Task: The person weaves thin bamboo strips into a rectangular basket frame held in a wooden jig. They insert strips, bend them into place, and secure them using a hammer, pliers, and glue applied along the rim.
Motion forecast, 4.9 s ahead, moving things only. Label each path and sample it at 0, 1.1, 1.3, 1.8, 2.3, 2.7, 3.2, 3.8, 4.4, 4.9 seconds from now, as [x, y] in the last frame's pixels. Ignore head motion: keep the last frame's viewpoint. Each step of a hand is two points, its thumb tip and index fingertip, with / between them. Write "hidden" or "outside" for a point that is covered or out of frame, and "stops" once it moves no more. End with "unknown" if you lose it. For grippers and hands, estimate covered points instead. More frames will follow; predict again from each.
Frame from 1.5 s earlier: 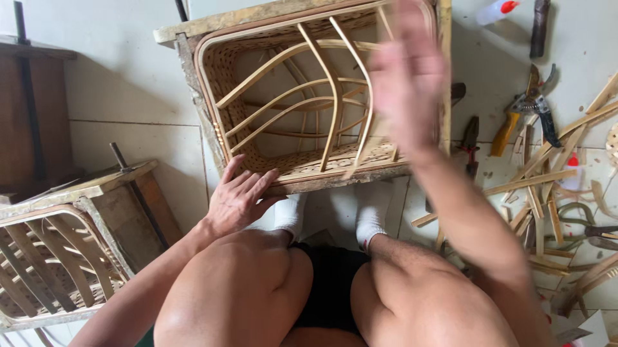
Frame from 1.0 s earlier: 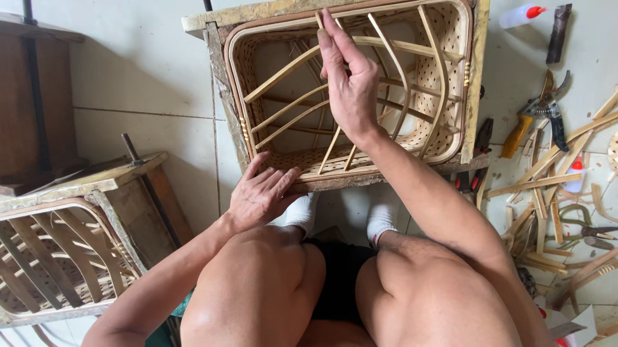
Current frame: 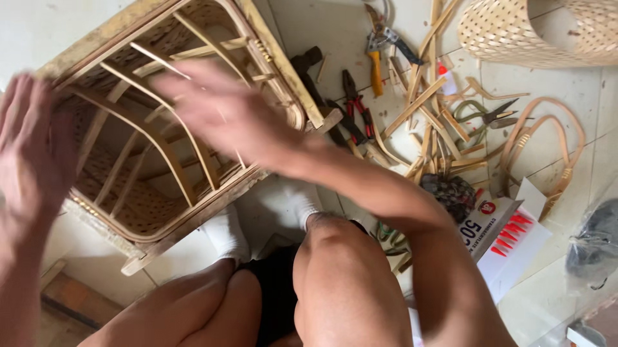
greenish bamboo strip: hidden [492, 75] [254, 115] [121, 158] [134, 146] [156, 147] [121, 154] stops
dark-bladed knife: hidden hidden hidden hidden hidden hidden hidden hidden [388, 109] [336, 176]
left hand: [64, 124]/[55, 95] [190, 230]/[170, 213] [200, 231]/[176, 215] [202, 235]/[179, 218] [86, 182]/[58, 166] [73, 123]/[62, 94] [135, 213]/[141, 205] [167, 224]/[176, 217] [189, 253]/[198, 261] [176, 239]/[187, 241]
right hand: [201, 114]/[189, 88] [545, 24]/[533, 6] [230, 37]/[213, 18] [46, 123]/[25, 90] [82, 126]/[56, 100] [96, 128]/[81, 108] [218, 119]/[199, 102] [353, 143]/[357, 130] [397, 111]/[401, 113] [363, 123]/[382, 108]

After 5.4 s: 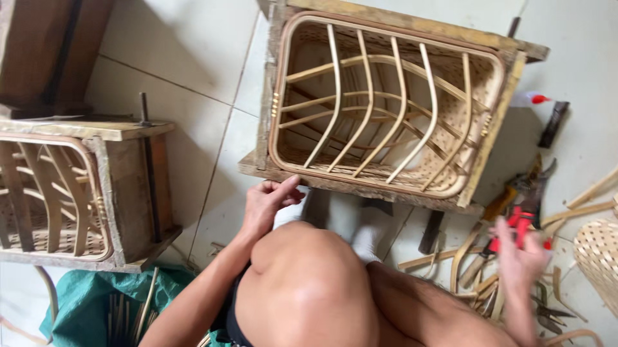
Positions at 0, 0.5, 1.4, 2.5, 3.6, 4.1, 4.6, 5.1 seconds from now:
red-handled pliers: [523, 220] [306, 159] [275, 145] [279, 148] [265, 158] [294, 152] [283, 140] [272, 128]
left hand: [292, 179]/[292, 192] [287, 169]/[275, 186] [291, 170]/[282, 192] [296, 174]/[285, 193] [300, 175]/[293, 194] [253, 155]/[221, 141] [265, 135]/[238, 116] [265, 135]/[240, 117]
right hand: [498, 223]/[501, 228] [355, 179]/[337, 155] [316, 146]/[311, 134] [321, 138]/[321, 133] [310, 158]/[321, 148] [317, 183]/[318, 176] [307, 164]/[312, 158] [300, 154]/[311, 150]

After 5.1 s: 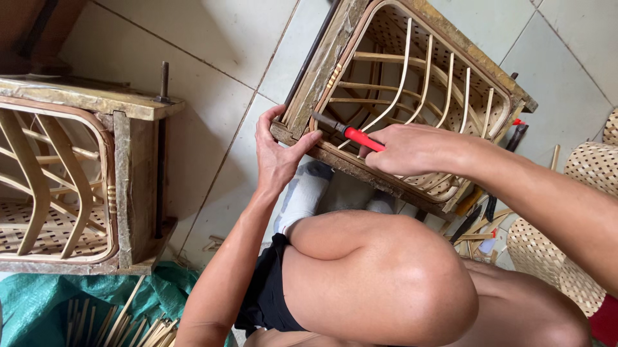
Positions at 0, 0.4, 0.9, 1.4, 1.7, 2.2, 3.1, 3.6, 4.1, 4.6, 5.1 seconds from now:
red-handled pliers: [351, 133] [344, 132] [438, 139] outside [571, 209] [503, 208] [566, 210] stops
hammer: hidden hidden hidden [490, 184] [490, 184] [490, 184] [507, 224] [510, 229] [526, 216] [549, 163] [567, 97]
left hand: [316, 134]/[282, 109] [316, 133]/[283, 111] [304, 127]/[280, 104] [372, 43]/[374, 7] [335, 145]/[356, 133] [332, 150]/[363, 144] [333, 155]/[358, 137] [326, 146]/[358, 134] [326, 146]/[365, 136] [325, 150]/[362, 136] [333, 156]/[322, 163]
right hand: [372, 163]/[368, 158] [370, 161]/[386, 168] [391, 175]/[377, 169] [533, 188]/[518, 192] [470, 225]/[466, 224] [429, 212]/[438, 218] [453, 226]/[453, 224] [453, 233]/[453, 221] [462, 221]/[461, 214] [495, 174]/[483, 172] [527, 109]/[512, 117]

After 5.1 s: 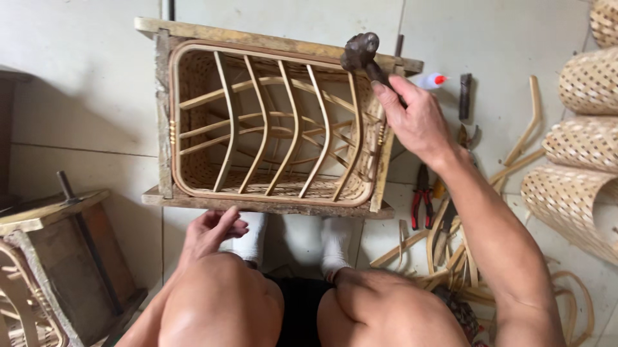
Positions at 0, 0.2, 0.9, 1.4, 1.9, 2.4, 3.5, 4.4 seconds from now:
wooden jig with woven basket: [275, 123] [276, 127] [263, 99] [280, 103] [273, 108] [275, 86] [277, 69] [277, 69]
hammer: [375, 72] [392, 53] [393, 161] [390, 193] [210, 139] [201, 182] [394, 128] [386, 30]
left hand: [230, 208]/[236, 214] [234, 196]/[240, 202] [209, 127]/[180, 97] [209, 147]/[196, 114] [225, 187]/[206, 161] [244, 195]/[198, 152] [252, 187]/[236, 156] [252, 184]/[238, 147]
right hand: [379, 89]/[383, 99] [393, 78]/[393, 79] [388, 153]/[390, 154] [387, 183]/[386, 180] [242, 144]/[229, 124] [237, 180]/[220, 154] [388, 142]/[385, 128] [393, 48]/[386, 40]

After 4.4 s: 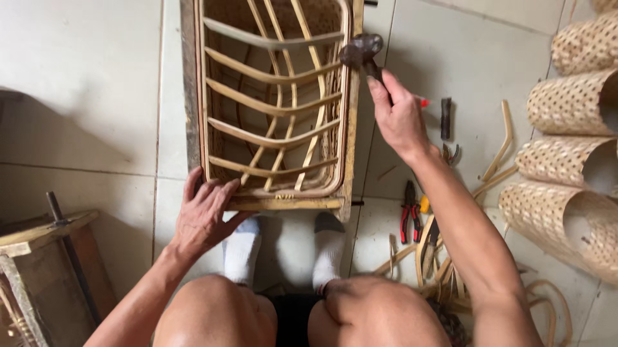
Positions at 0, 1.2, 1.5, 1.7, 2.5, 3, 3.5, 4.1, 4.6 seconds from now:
hammer: [372, 69] [368, 168] [378, 119] [369, 93] outside outside [212, 81] [280, 229] [251, 223]
left hand: [249, 211]/[236, 176] [251, 211]/[236, 177] [251, 212]/[236, 178] [251, 213]/[235, 178] [219, 189]/[194, 162] [210, 177]/[202, 159] [207, 174]/[201, 159] [156, 185]/[177, 168] [155, 185]/[180, 167]
right hand: [378, 82]/[371, 74] [374, 181]/[371, 170] [374, 137]/[370, 128] [370, 107]/[366, 97] outside/[325, 4] outside/[271, 7] [214, 91]/[209, 73] [285, 234]/[265, 209] [262, 231]/[246, 203]

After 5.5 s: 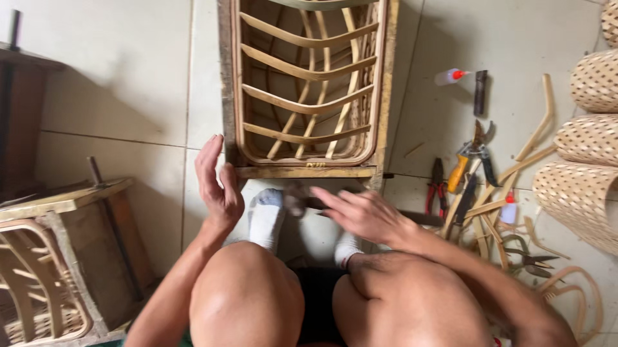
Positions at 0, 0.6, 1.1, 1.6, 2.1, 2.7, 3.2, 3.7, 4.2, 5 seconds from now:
hammer: [323, 202] [387, 185] [411, 125] outside [427, 114] [411, 209] stops
red-capped glue bottle: [449, 76] [449, 76] [449, 76] [449, 76] [449, 76] [449, 76] [449, 76] [449, 76] [485, 78] outside
left hand: [233, 166]/[219, 141] [269, 177]/[287, 159] [267, 176]/[288, 158] [276, 172]/[283, 149] [278, 182]/[271, 151] outside unknown
right hand: [331, 213]/[319, 188] [391, 196]/[390, 174] [411, 137]/[411, 117] [416, 3]/[407, 13] [422, 124]/[412, 124] [388, 216]/[387, 209] [380, 198]/[384, 187] [424, 111]/[443, 98] [467, 66]/[486, 70] outside

